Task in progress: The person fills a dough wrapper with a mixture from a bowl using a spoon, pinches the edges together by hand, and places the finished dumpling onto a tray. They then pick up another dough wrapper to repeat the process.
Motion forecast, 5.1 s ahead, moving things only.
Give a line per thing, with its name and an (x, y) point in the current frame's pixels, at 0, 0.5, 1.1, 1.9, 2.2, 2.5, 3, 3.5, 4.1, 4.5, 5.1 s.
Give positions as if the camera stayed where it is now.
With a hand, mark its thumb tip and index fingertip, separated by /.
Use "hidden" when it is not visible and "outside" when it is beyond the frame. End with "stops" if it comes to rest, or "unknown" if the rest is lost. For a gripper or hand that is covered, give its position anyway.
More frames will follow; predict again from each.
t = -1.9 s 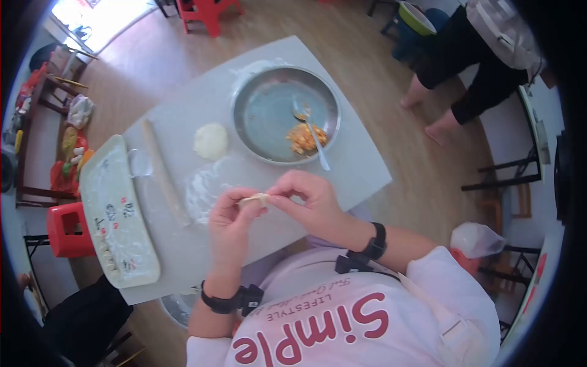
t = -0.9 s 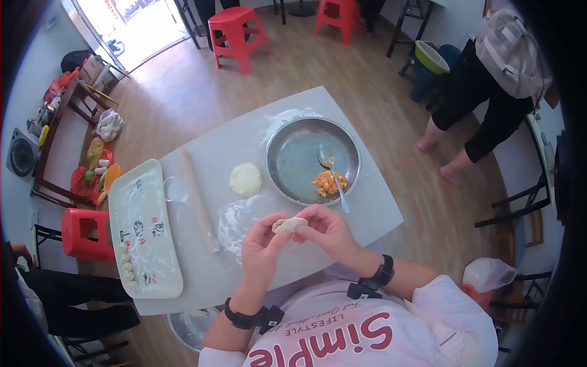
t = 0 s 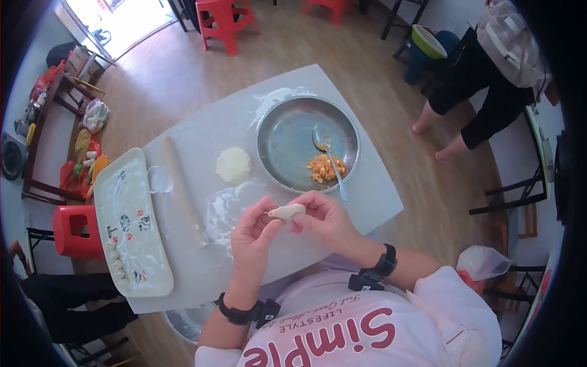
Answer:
folded dumpling: (287, 212) (295, 220) (318, 230) (255, 229) (256, 226) (256, 226) (254, 222) (259, 223) stops
left hand: (276, 220)/(271, 203) (286, 227)/(283, 212) (312, 229)/(320, 222) (253, 232)/(254, 220) (256, 227)/(256, 217) (258, 225)/(258, 216) (251, 222)/(251, 215) (254, 222)/(254, 216) (262, 225)/(260, 219) stops
right hand: (296, 220)/(290, 208) (305, 225)/(302, 210) (497, 144)/(496, 142) (265, 231)/(260, 221) (270, 222)/(268, 218) (269, 225)/(267, 221) stops

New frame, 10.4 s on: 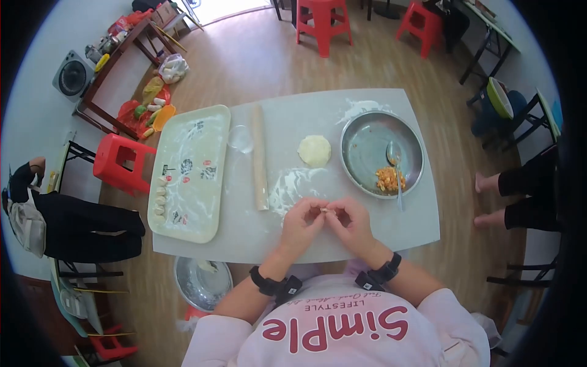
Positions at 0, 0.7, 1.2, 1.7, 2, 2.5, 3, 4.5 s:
folded dumpling: (323, 210) (322, 206) (326, 204) (327, 207) (328, 209) (331, 205) (334, 200) (334, 198)
left hand: (321, 214)/(324, 205) (322, 209)/(321, 184) (333, 208)/(330, 182) (330, 207)/(334, 191) (341, 211)/(343, 187) (338, 208)/(342, 190) (339, 211)/(332, 174) (331, 208)/(333, 188)
right hand: (329, 216)/(330, 208) (329, 213)/(321, 196) (333, 209)/(324, 192) (329, 212)/(332, 178) (328, 216)/(319, 198) (326, 217)/(319, 203) (333, 213)/(326, 189) (334, 219)/(336, 174)

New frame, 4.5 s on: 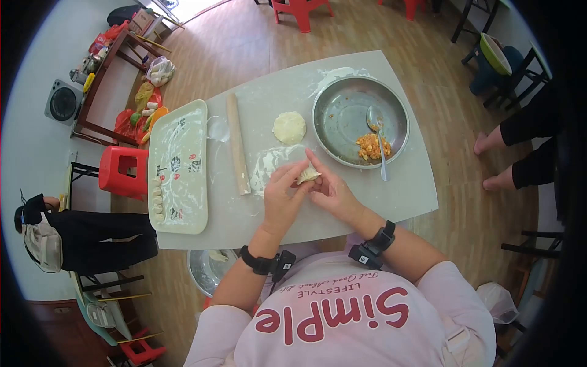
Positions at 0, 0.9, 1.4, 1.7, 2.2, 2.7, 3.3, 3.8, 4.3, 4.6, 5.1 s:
folded dumpling: (308, 174) (229, 163) (151, 168) (157, 170) (158, 172) (157, 172) (157, 172) (157, 171) hidden hidden hidden
left hand: (307, 184)/(306, 163) (229, 170)/(224, 154) (153, 170)/(152, 163) (158, 173)/(160, 167) (153, 172)/(155, 166) (151, 175)/(154, 167) (166, 165)/(166, 161) (158, 174)/(155, 166) (173, 174)/(172, 171) (167, 184)/(164, 180) (173, 199)/(171, 196)

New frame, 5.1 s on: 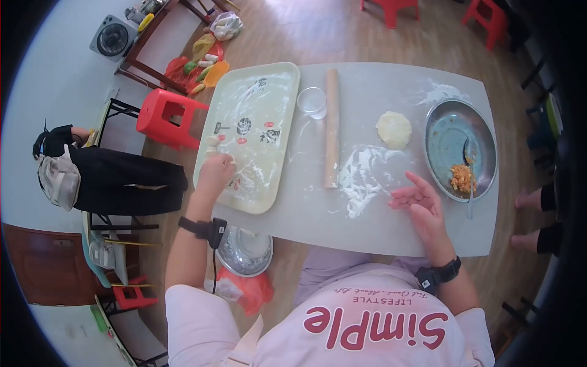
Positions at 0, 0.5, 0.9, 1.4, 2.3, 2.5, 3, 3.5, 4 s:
left hand: (232, 166)/(230, 162) (221, 124)/(221, 117) (213, 133)/(214, 125) (215, 131)/(214, 125) (205, 127)/(209, 121) (203, 126)/(203, 121) (208, 129)/(209, 126) (374, 141)/(383, 131) (389, 137)/(395, 134)

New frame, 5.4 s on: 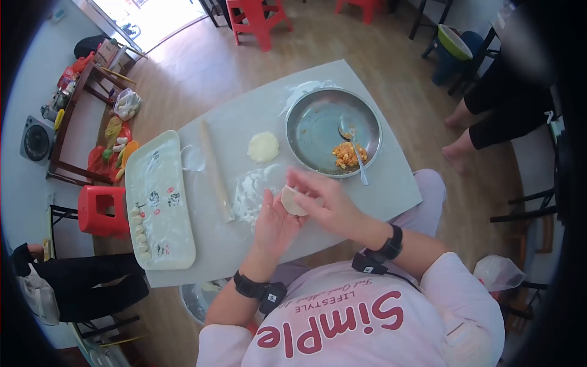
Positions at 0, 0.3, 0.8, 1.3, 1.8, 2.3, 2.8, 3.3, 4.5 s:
round dough wrapper: (293, 200) (313, 199) (323, 195) (321, 194) stops
metal spoon: (353, 148) (354, 148) (384, 132) (374, 165) (368, 168) (358, 167) (344, 200) (366, 163) (348, 196)
left hand: (266, 189)/(298, 180) (298, 198)/(313, 187) (310, 192)/(323, 182) (307, 192)/(321, 183) (307, 191)/(319, 181) (306, 189)/(319, 178) stops
right hand: (303, 195)/(291, 173) (379, 174)/(361, 155) (407, 139)/(400, 136) (391, 179)/(386, 174) (392, 174)/(383, 173) (396, 157)/(385, 161) (376, 221)/(368, 220) (381, 177)/(376, 171) (379, 204)/(370, 202)

